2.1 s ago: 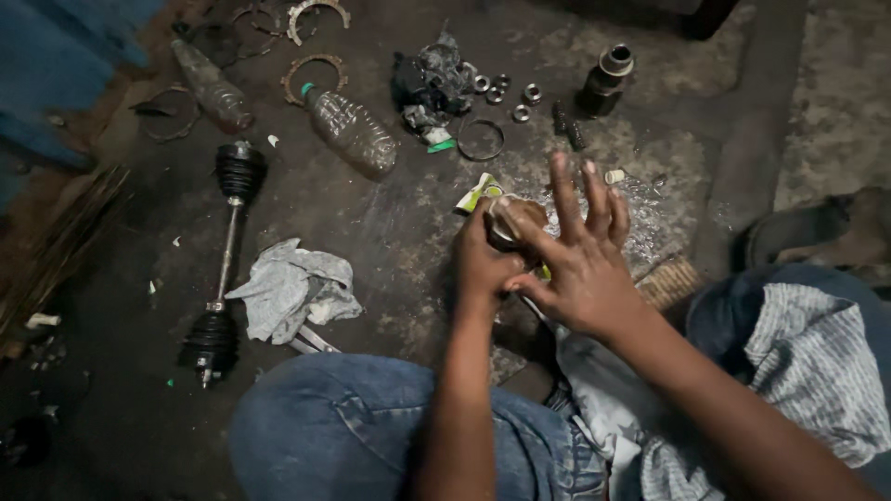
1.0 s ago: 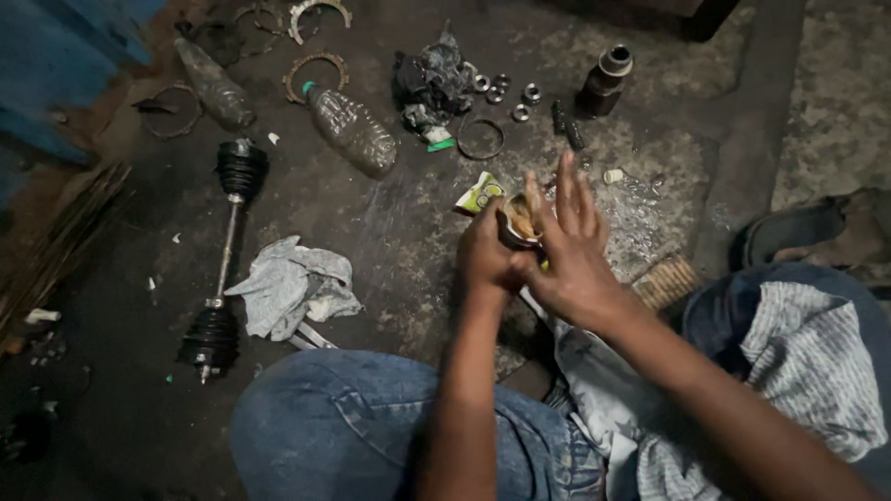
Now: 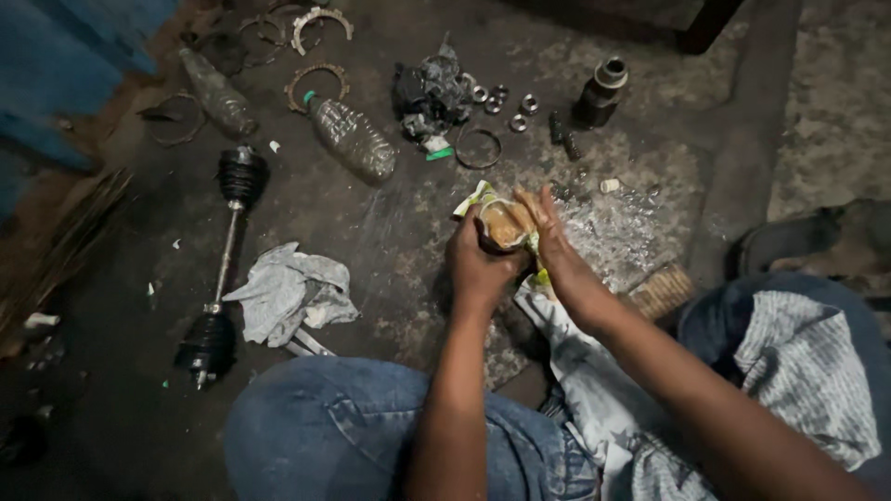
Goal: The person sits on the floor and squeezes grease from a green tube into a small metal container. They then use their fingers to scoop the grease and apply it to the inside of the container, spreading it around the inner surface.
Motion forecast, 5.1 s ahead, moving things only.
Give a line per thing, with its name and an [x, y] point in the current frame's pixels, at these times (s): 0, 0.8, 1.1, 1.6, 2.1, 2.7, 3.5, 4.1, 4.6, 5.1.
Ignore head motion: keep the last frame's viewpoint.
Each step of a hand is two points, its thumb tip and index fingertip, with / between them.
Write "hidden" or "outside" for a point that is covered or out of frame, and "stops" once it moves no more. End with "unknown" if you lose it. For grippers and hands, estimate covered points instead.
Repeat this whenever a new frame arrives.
metal CV joint cup with splined shaft: [503, 230] [517, 231] [489, 221] [513, 239] [463, 221] [505, 232] [514, 233] [506, 234] [510, 232] [524, 239]
left hand: [528, 251]/[498, 205] [516, 244]/[491, 213] [498, 235]/[468, 203] [524, 255]/[499, 212] [479, 237]/[445, 199] [508, 248]/[489, 209] [514, 239]/[492, 213] [517, 245]/[491, 206] [519, 250]/[494, 210] [531, 244]/[509, 211]
right hand: [555, 222]/[519, 196] [585, 212]/[514, 217] [618, 203]/[537, 219] [523, 283]/[535, 183] [503, 323]/[505, 246] [575, 226]/[537, 193] [571, 229]/[504, 224] [528, 273]/[523, 193] [593, 216]/[555, 172] [594, 209]/[522, 196]

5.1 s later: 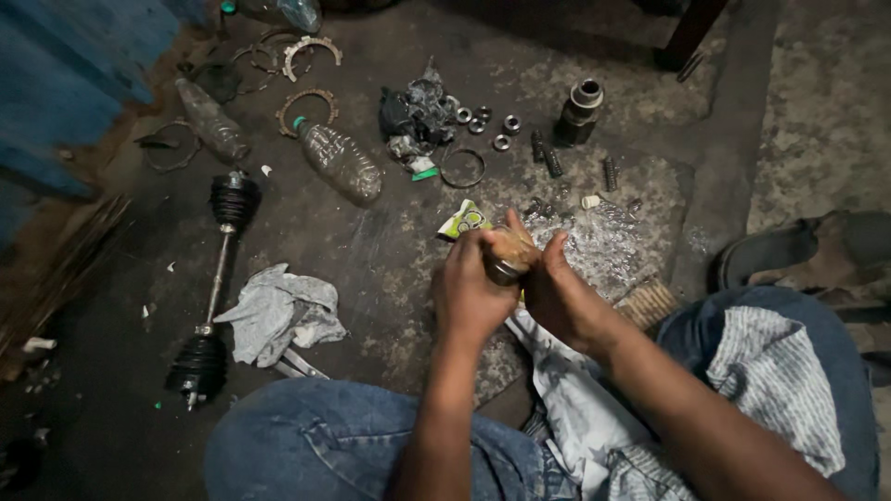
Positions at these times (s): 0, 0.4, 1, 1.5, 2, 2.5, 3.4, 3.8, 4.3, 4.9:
metal CV joint cup with splined shaft: [504, 260] [500, 259] [467, 255] [484, 264] [466, 250] [505, 251] [497, 273] [486, 262] [507, 253] [501, 250]
left hand: [511, 265]/[489, 232] [522, 274]/[490, 231] [486, 297]/[486, 244] [503, 307]/[499, 249] [492, 281]/[475, 233] [518, 264]/[488, 232] [516, 316]/[514, 260] [504, 306]/[503, 250] [527, 284]/[504, 239] [520, 271]/[490, 220]
right hand: [567, 232]/[502, 218] [622, 200]/[525, 204] [507, 335]/[494, 228] [568, 263]/[502, 220] [496, 343]/[501, 251] [548, 250]/[519, 217] [544, 292]/[540, 197] [571, 271]/[520, 250] [548, 268]/[518, 210] [671, 206]/[559, 205]

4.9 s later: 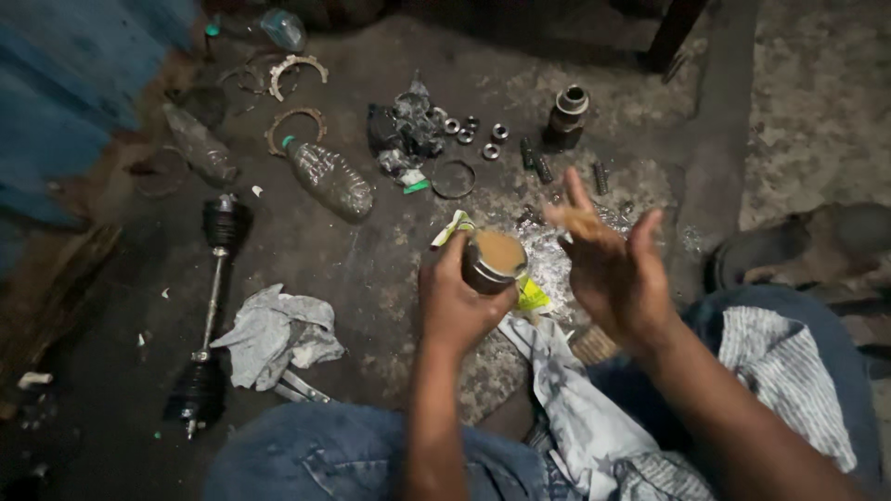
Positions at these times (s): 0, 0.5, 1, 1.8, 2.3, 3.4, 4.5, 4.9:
metal CV joint cup with splined shaft: [493, 263] [514, 286] [476, 280] [505, 284] [504, 289] [477, 300] [479, 294] [434, 273]
left hand: [513, 284]/[481, 234] [536, 330]/[538, 273] [486, 328]/[506, 264] [522, 328]/[524, 275] [521, 335]/[521, 280] [488, 347]/[500, 293] [494, 280]/[506, 280] [442, 256]/[461, 247]
right hand: [659, 213]/[547, 216] [585, 257]/[498, 222] [537, 351]/[509, 252] [557, 296]/[497, 231] [591, 236]/[541, 191] [542, 287]/[525, 221] [516, 312]/[500, 239] [531, 284]/[483, 254]

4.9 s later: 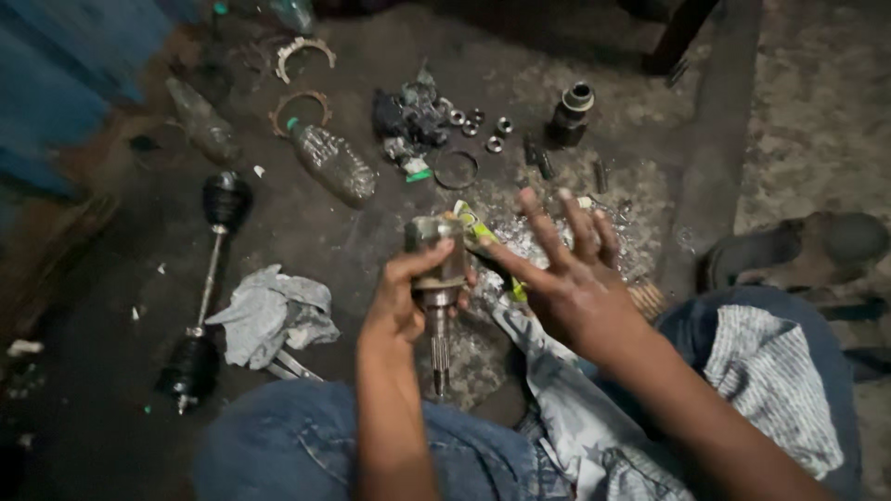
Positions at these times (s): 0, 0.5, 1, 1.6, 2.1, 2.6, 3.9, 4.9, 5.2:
metal CV joint cup with splined shaft: [436, 262] [497, 289] [517, 294] [509, 262] [453, 249] [482, 256] [499, 266] [497, 276] [486, 275]
left hand: [445, 245]/[462, 237] [501, 337]/[509, 271] [510, 341]/[523, 268] [537, 288]/[527, 248] [473, 263]/[472, 227] [514, 282]/[493, 233] [518, 302]/[502, 247] [515, 316]/[510, 258] [507, 315]/[499, 262]
right hand: [530, 276]/[485, 244] [602, 205]/[558, 289] [585, 216]/[540, 286] [622, 224]/[516, 206] [592, 258]/[535, 204] [605, 236]/[540, 187] [538, 331]/[553, 187] [582, 243]/[486, 261] [667, 217]/[573, 276]

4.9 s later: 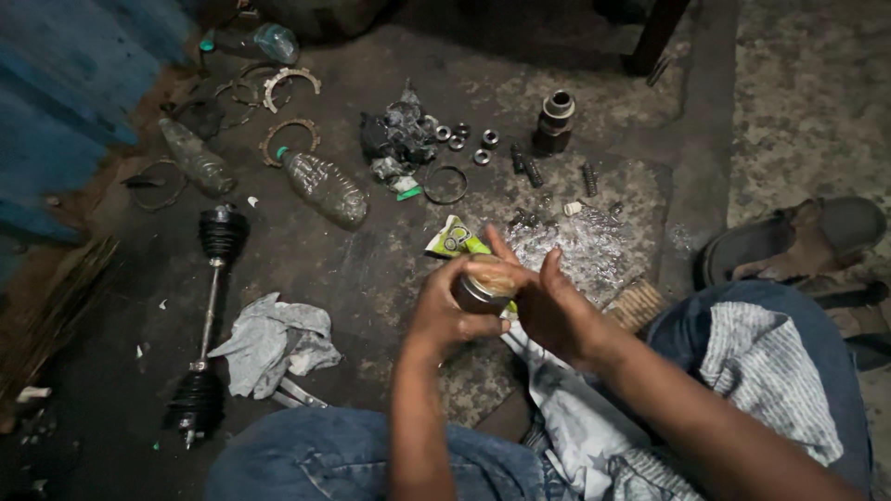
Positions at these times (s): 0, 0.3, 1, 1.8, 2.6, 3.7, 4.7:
metal CV joint cup with splined shaft: [482, 288] [471, 288] [492, 283] [482, 284] [446, 270] [476, 270] [492, 272]
left hand: [502, 328]/[495, 270] [493, 328]/[484, 274] [514, 315]/[499, 263] [507, 322]/[493, 267] [480, 291]/[452, 253] [511, 286]/[477, 244] [514, 297]/[486, 252]
right hand: [560, 253]/[468, 275] [641, 223]/[552, 287] [570, 242]/[480, 249] [584, 285]/[543, 188] [556, 294]/[505, 238] [622, 212]/[534, 223] [575, 252]/[489, 250]

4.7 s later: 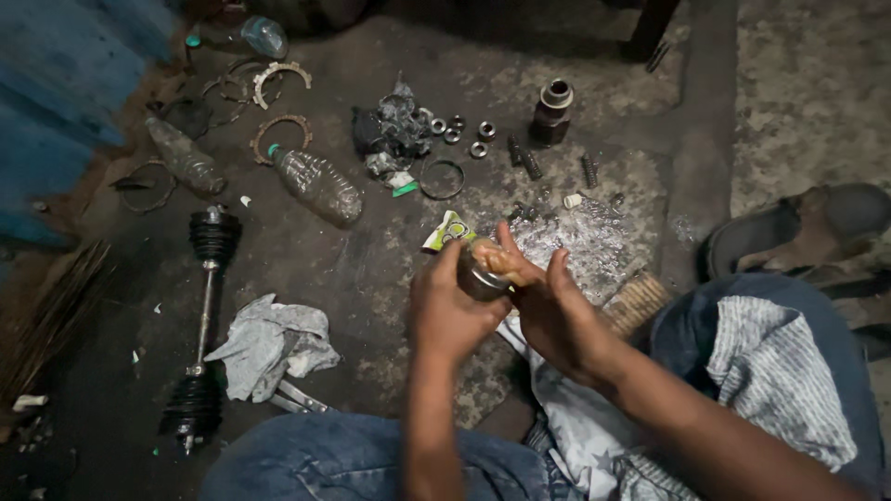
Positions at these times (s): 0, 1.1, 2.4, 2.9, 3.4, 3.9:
metal CV joint cup with splined shaft: [484, 271] [467, 275] [481, 265] [470, 264] [495, 271] [460, 259]
left hand: [507, 296]/[478, 250] [496, 294]/[461, 245] [488, 278]/[461, 242] [487, 279]/[453, 234] [494, 286]/[472, 243] [478, 276]/[440, 234]
right hand: [567, 249]/[480, 249] [593, 263]/[508, 236] [534, 245]/[480, 228] [598, 221]/[513, 221] [553, 240]/[485, 228] [605, 217]/[508, 219]

